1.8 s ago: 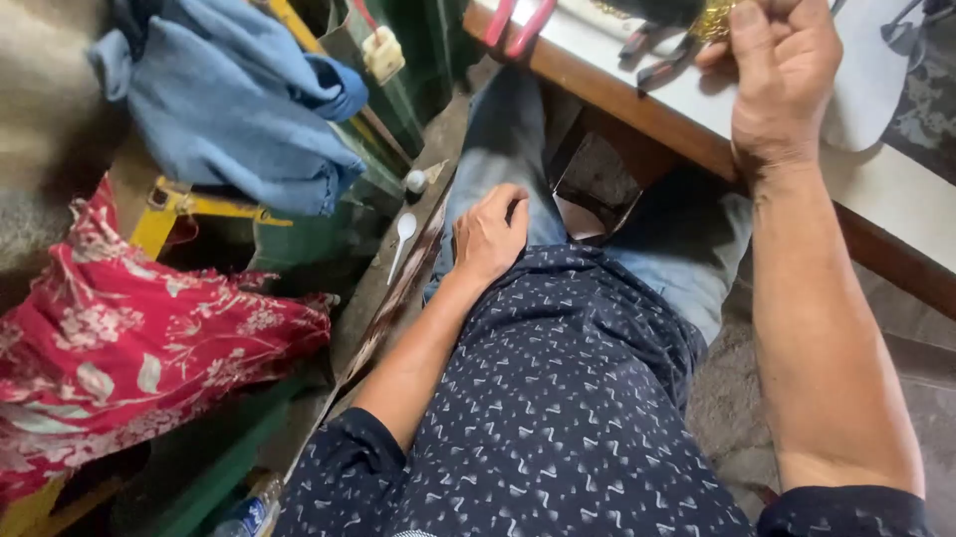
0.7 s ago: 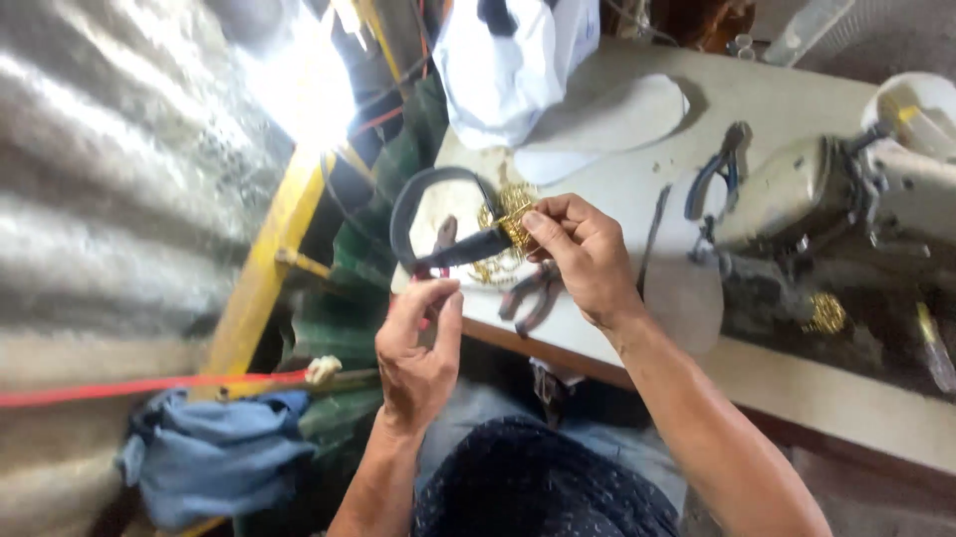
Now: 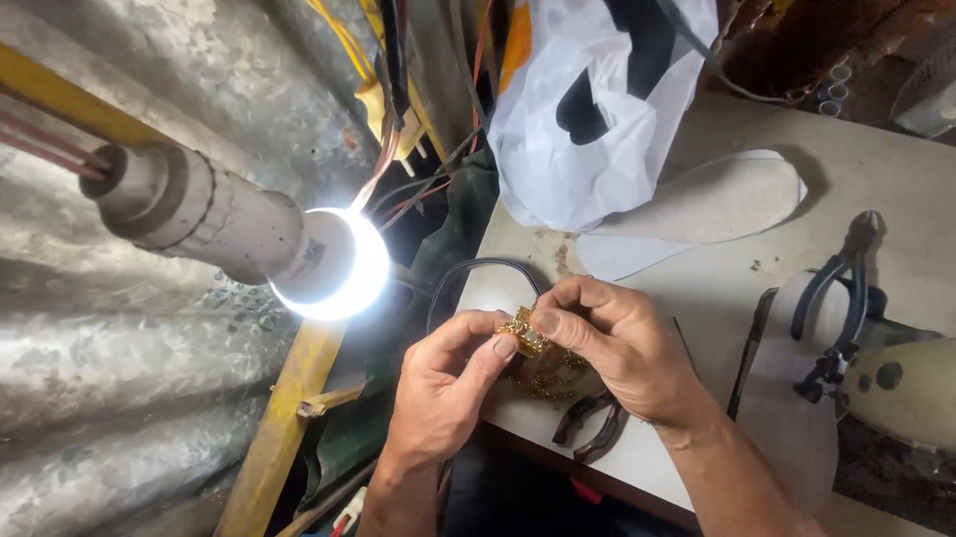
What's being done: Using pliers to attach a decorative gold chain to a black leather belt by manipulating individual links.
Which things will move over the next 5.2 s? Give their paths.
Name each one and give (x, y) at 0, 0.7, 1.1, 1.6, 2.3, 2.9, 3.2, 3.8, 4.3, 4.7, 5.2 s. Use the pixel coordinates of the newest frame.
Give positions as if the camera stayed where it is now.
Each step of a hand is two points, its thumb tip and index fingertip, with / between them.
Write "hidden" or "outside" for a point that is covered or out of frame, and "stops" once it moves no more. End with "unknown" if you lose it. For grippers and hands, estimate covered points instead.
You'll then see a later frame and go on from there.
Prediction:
black leather belt with gold chain: (518, 331) (519, 341) (516, 344) (517, 345) (520, 343) (520, 342) (520, 344) stops
left hand: (508, 339)/(519, 340) (517, 356)/(514, 347) (511, 356)/(509, 350) (522, 358)/(513, 357) (521, 357)/(518, 348) (512, 357)/(511, 346) (518, 362)/(511, 349) (513, 361)/(509, 357) (509, 360)/(504, 362) (518, 376)/(503, 354) (514, 365)/(507, 349)
right hand: (537, 318)/(535, 326) (547, 334)/(544, 338) (542, 338)/(543, 341) (542, 341)/(543, 348) (539, 337)/(543, 346) (544, 333)/(552, 350) (542, 332)/(553, 350) (540, 346)/(550, 351) (536, 341)/(544, 344) (531, 335)/(538, 334) (535, 330)/(540, 341)

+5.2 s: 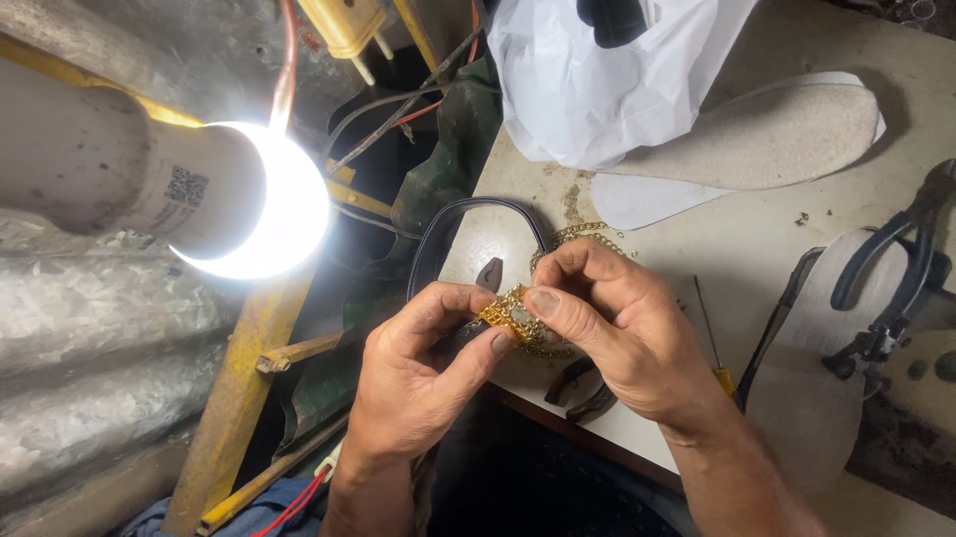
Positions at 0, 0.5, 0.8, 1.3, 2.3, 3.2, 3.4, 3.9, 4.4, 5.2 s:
black leather belt with gold chain: (509, 313) (501, 314) (500, 316) (497, 320) (492, 321) (495, 325) stops
left hand: (508, 333)/(501, 313) (501, 342)/(490, 307) (502, 340)/(491, 311) (502, 345)/(488, 313) (496, 330)/(483, 326) (488, 332)/(486, 319) (489, 334)/(489, 319) (496, 338)/(490, 329) (484, 335)/(479, 322) (483, 332)/(476, 320)
right hand: (535, 294)/(541, 306) (530, 318)/(507, 297) (529, 319)/(523, 301) (525, 316)/(518, 304) (519, 328)/(517, 316) (517, 324)/(520, 319) (515, 323)/(519, 318) (507, 332)/(520, 298) (512, 321)/(530, 283) (520, 327)/(540, 279)

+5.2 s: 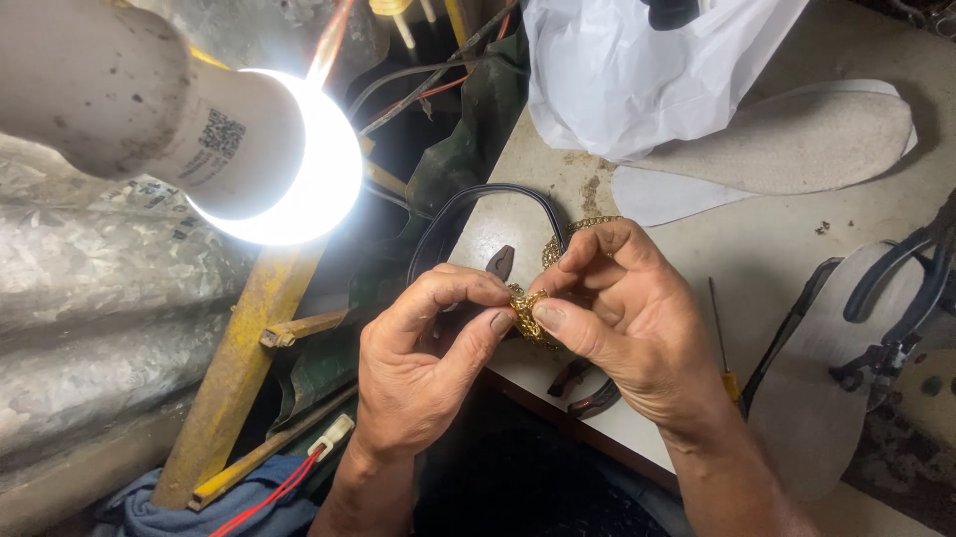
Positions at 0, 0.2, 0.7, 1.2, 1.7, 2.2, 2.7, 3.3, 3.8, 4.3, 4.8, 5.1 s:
black leather belt with gold chain: (524, 312) (522, 315) (516, 318) (508, 304) (423, 307) (410, 310) (428, 316) (447, 321) (444, 326) (441, 325) (448, 323) (449, 321)
left hand: (509, 315)/(503, 302) (507, 320)/(499, 308) (503, 323)/(501, 301) (494, 312)/(498, 304) (392, 310)/(408, 301) (378, 312)/(406, 307) (400, 321)/(415, 310) (414, 316)/(417, 319) (417, 313)/(417, 320) (421, 327)/(424, 326) (429, 330)/(426, 328) (431, 324)/(433, 307)
right hand: (544, 312)/(569, 265) (542, 321)/(570, 269) (535, 319)/(563, 276) (524, 310)/(550, 280) (452, 298)/(489, 232) (438, 296)/(468, 241) (451, 301)/(436, 274) (468, 296)/(468, 310) (467, 309)/(483, 326) (462, 322)/(484, 333) (473, 311)/(483, 313) (483, 299)/(490, 309)

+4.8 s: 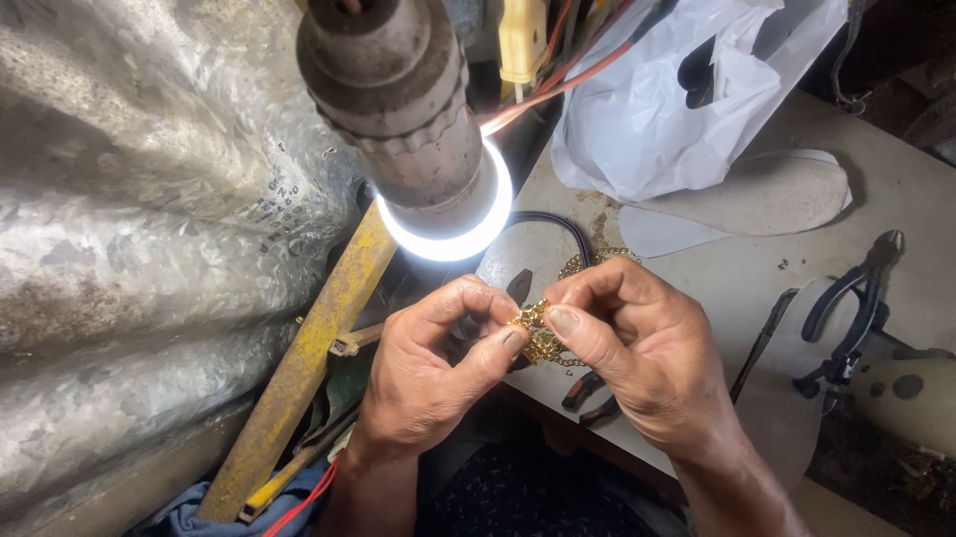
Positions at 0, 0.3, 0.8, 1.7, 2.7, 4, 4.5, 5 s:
left hand: (519, 332)/(514, 332) (523, 327)/(522, 313) (513, 324)/(524, 302) (523, 329)/(531, 301) (522, 331)/(535, 311) (527, 331)/(528, 332) (539, 341)/(539, 331) (524, 335)/(534, 336)
right hand: (558, 317)/(564, 318) (566, 306)/(569, 315) (552, 309)/(552, 320) (564, 316)/(559, 336) (558, 326)/(553, 316) (558, 331)/(547, 326) (573, 336)/(559, 341) (567, 337)/(559, 339)

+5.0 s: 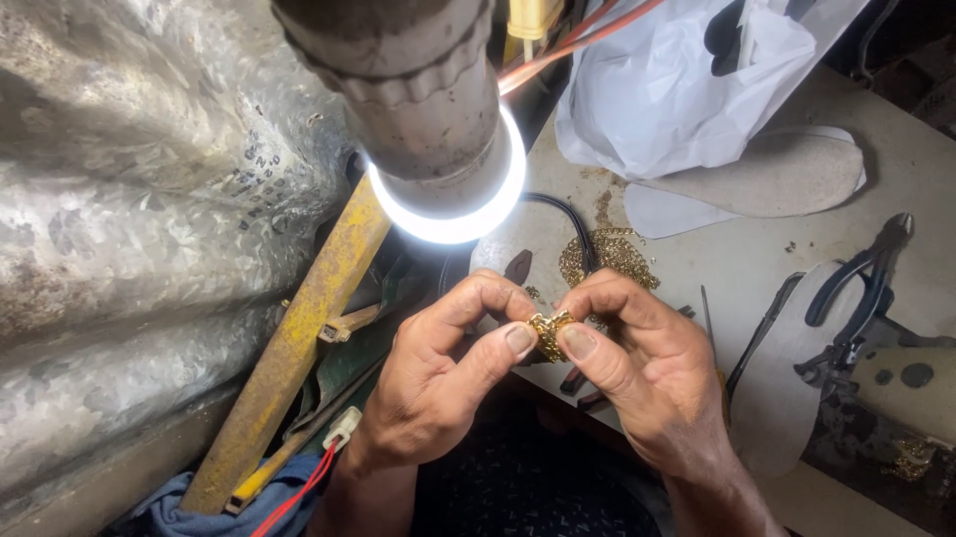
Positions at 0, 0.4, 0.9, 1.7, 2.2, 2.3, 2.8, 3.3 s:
black leather belt with gold chain: (545, 333) (547, 339) (533, 342) (530, 331) (537, 318) (537, 318) (537, 306) (550, 320)
left hand: (524, 329)/(534, 329) (522, 326)/(538, 328) (510, 324)/(522, 326) (511, 318)/(516, 318) (520, 327)/(522, 307) (521, 324)/(520, 310) (532, 323)/(527, 303) (536, 331)/(533, 314)
right hand: (569, 330)/(561, 332) (571, 324)/(572, 340) (560, 331)/(550, 330) (549, 315)/(552, 336) (562, 300)/(553, 313) (563, 304)/(549, 313) (553, 318)/(552, 304) (566, 320)/(554, 310)

